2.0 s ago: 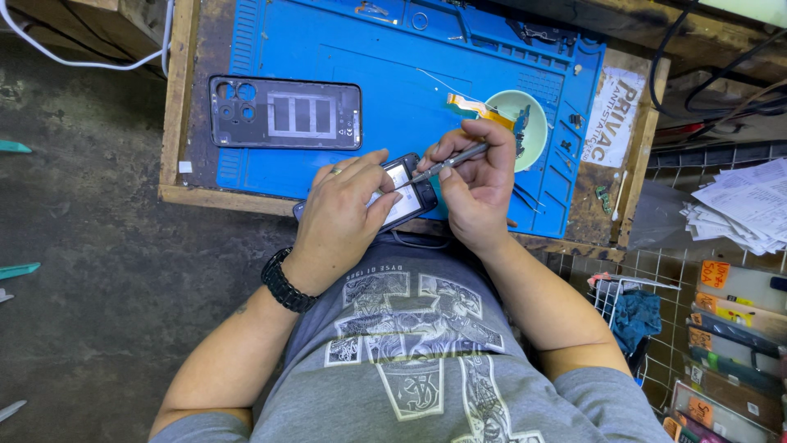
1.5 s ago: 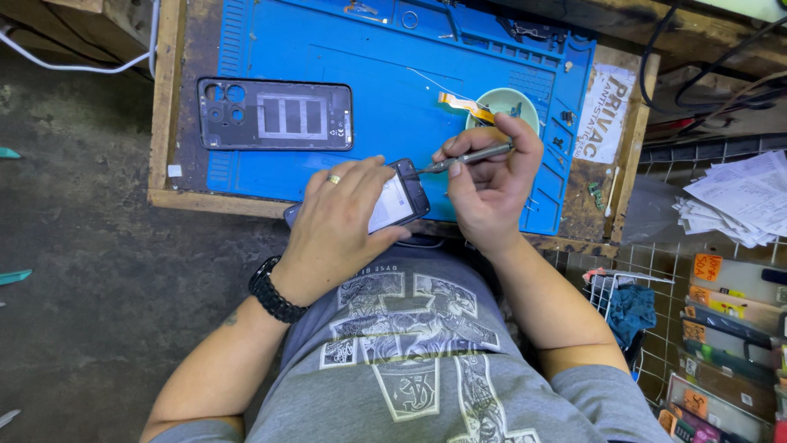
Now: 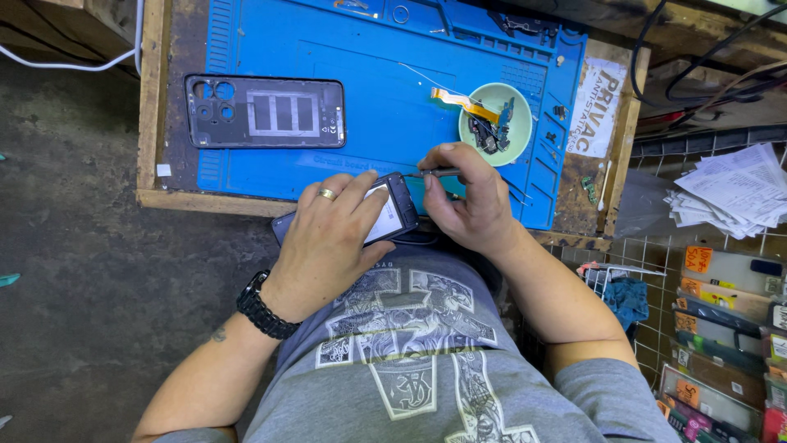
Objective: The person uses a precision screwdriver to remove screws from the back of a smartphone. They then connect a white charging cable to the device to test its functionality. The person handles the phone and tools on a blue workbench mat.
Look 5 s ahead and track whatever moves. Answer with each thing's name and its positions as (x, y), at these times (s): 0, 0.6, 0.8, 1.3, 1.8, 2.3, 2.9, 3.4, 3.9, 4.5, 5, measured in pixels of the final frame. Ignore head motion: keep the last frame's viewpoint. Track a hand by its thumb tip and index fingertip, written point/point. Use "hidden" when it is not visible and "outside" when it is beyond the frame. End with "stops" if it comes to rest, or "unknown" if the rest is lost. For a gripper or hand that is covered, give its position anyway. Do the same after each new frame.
dark smartphone: (369, 214) (369, 215) (369, 218) (367, 225) (369, 224) (372, 223) (380, 215) (383, 199) (384, 197) (382, 197) (363, 196)
silver precision screwdriver: (440, 171) hidden hidden hidden hidden hidden (573, 90) (604, 85) (628, 94) (624, 142) (627, 159)
left hand: (386, 250)/(384, 192) (382, 252)/(383, 195) (381, 253)/(382, 196) (383, 255)/(381, 200) (384, 255)/(383, 201) (385, 252)/(387, 198) (392, 247)/(394, 192) (393, 226)/(397, 171) (394, 227)/(396, 173) (394, 225)/(393, 170) (489, 353)/(493, 329)
right hand: (424, 174)/(444, 141) (405, 182)/(423, 172) (413, 189)/(412, 175) (420, 192)/(422, 182) (418, 189)/(421, 180) (416, 191)/(415, 178) (555, 103)/(599, 67) (587, 92)/(654, 65) (618, 99)/(681, 76) (618, 143)/(678, 120) (613, 161)/(674, 137)

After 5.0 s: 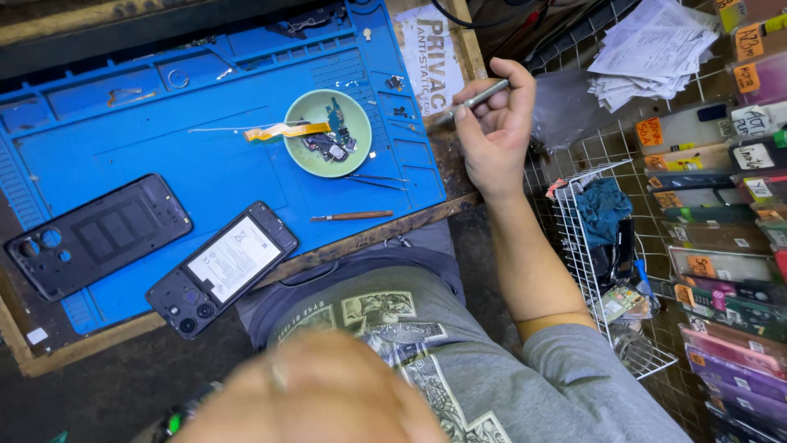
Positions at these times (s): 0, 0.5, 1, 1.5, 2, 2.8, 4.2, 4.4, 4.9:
dark smartphone: (223, 268) (223, 268) (223, 268) (222, 269) (227, 277) (245, 284) (220, 278) stops
silver precision screwdriver: (467, 103) (455, 152) (447, 164) (338, 214) (334, 217) (336, 209) (328, 199) (270, 228) (231, 248)
left hand: (393, 366)/(383, 343) (443, 437)/(443, 408) (273, 405)/(271, 368) (269, 289)/(235, 249) (272, 298)/(237, 257) (284, 307)/(249, 264) (222, 325)/(152, 293) (212, 325)/(135, 281) (225, 322)/(136, 286)
right hand: (458, 111)/(496, 63) (448, 158)/(469, 110) (443, 167)/(473, 126) (334, 218)/(349, 178) (329, 219)/(346, 184) (338, 217)/(358, 186) (323, 201)/(349, 172) (266, 229)/(282, 191) (238, 255)/(241, 227)

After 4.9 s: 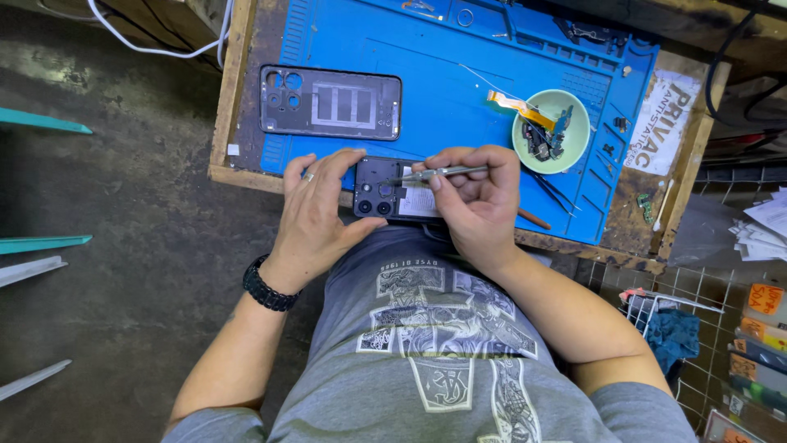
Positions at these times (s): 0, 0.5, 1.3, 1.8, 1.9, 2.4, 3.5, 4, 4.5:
dark smartphone: (412, 191) (409, 194) (409, 194) (408, 194) (408, 195) (408, 195) (380, 208) (381, 207) (407, 202)
silver precision screwdriver: (440, 172) (426, 166) (418, 171) (418, 171) (418, 171) (419, 172) hidden hidden (370, 150)
left hand: (382, 227)/(360, 154) (386, 230)/(362, 159) (387, 232)/(362, 160) (387, 233)/(361, 160) (388, 232)/(361, 160) (388, 231)/(362, 161) (388, 233)/(360, 163) (386, 234)/(355, 165) (387, 236)/(340, 144)
right hand: (437, 181)/(467, 160) (425, 174)/(450, 153) (417, 179)/(439, 157) (415, 179)/(440, 157) (415, 179)/(439, 157) (415, 180)/(438, 158) (368, 197)/(377, 183) (373, 197)/(369, 178) (376, 167)/(368, 137)

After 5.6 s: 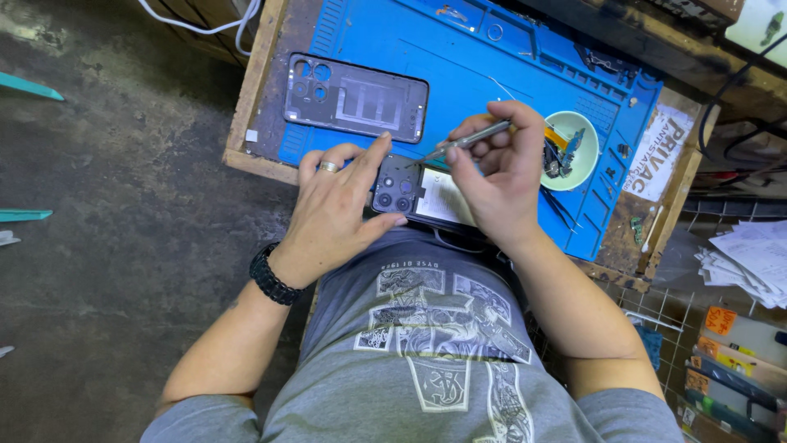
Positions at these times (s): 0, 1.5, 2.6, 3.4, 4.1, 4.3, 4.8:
silver precision screwdriver: (461, 144) (462, 164) (465, 166) (469, 165) (463, 174) (450, 187) hidden
left hand: (403, 227)/(384, 136) (402, 232)/(394, 155) (405, 231)/(396, 154) (403, 234)/(411, 182) (403, 234)/(405, 175) (403, 234)/(398, 163) (402, 239)/(396, 163)
right hand: (451, 152)/(490, 110) (458, 171)/(490, 143) (460, 173)/(493, 145) (465, 174)/(497, 146) (457, 184)/(489, 158) (445, 196)/(465, 180) (426, 193)/(440, 184)

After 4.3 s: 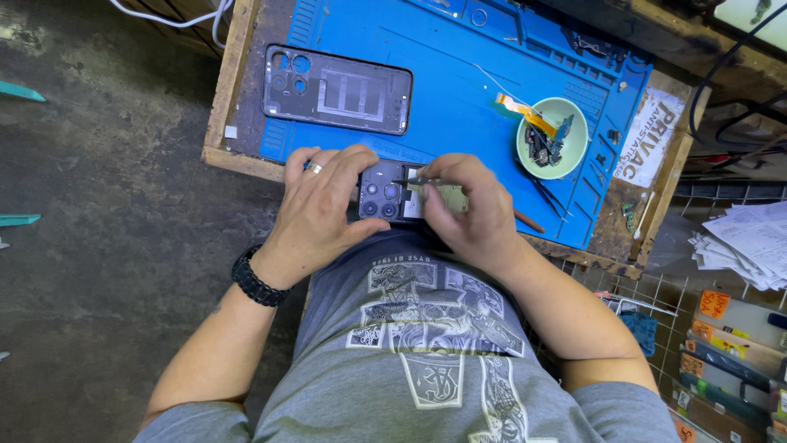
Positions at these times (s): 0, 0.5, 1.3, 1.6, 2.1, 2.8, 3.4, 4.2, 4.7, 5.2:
dark smartphone: (418, 194) (405, 202) (405, 200) (406, 201) (415, 199) (430, 179) (478, 95) (422, 131) (482, 123) (476, 136)
silver precision screwdriver: (428, 181) hidden hidden hidden (434, 143) (495, 94) stops
wooden drawer lined with blue mat: (456, 114) (456, 114) (456, 114) (456, 114) (456, 114) (456, 114) (456, 114) (456, 114) (456, 114) (461, 96)
left hand: (384, 231)/(373, 159) (384, 236)/(370, 159) (382, 235)/(368, 157) (383, 235)/(367, 158) (382, 238)/(366, 161) (387, 215)/(378, 125) (486, 161)/(470, 87) (428, 150)/(407, 89) (418, 162)/(417, 129) (370, 198)/(313, 131)
right hand: (424, 190)/(442, 173) (402, 189)/(415, 180) (404, 185)/(413, 172) (395, 185)/(413, 167) (441, 156)/(446, 142) (442, 228)/(444, 150) (479, 169)/(481, 118) (445, 220)/(450, 157) (498, 184)/(493, 150) (490, 186)/(499, 162)

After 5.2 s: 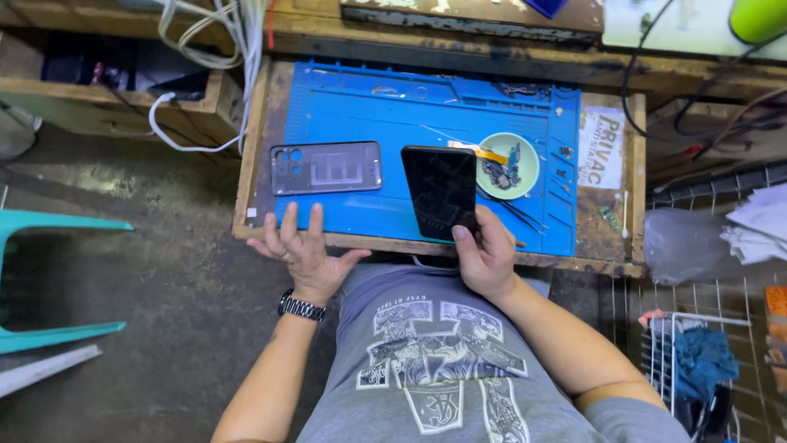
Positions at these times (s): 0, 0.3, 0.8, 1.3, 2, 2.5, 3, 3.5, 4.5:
dark smartphone: (440, 192) (468, 174) (482, 128) (322, 212) (315, 205) (335, 158) (360, 176) (373, 187) (421, 191)
dark phone back cover: (326, 167) (326, 167) (326, 167) (326, 167) (344, 114) (343, 153) (366, 172) (377, 183) (423, 163)
wooden drawer lined with blue mat: (440, 166) (456, 157) (460, 143) stops
left hand: (371, 255)/(319, 207) (385, 222)/(327, 172) (309, 230)/(265, 219) (358, 229)/(308, 187) (318, 215)/(308, 178) (361, 186)/(332, 138) (373, 198)/(350, 144) (386, 210)/(359, 147) (433, 215)/(380, 156)
right hand: (460, 230)/(463, 209) (475, 203)/(480, 195) (477, 167)/(488, 146) (369, 251)/(358, 224) (372, 92)/(363, 84) (380, 202)/(369, 172) (389, 239)/(373, 179) (403, 251)/(387, 196) (446, 191)/(448, 167)

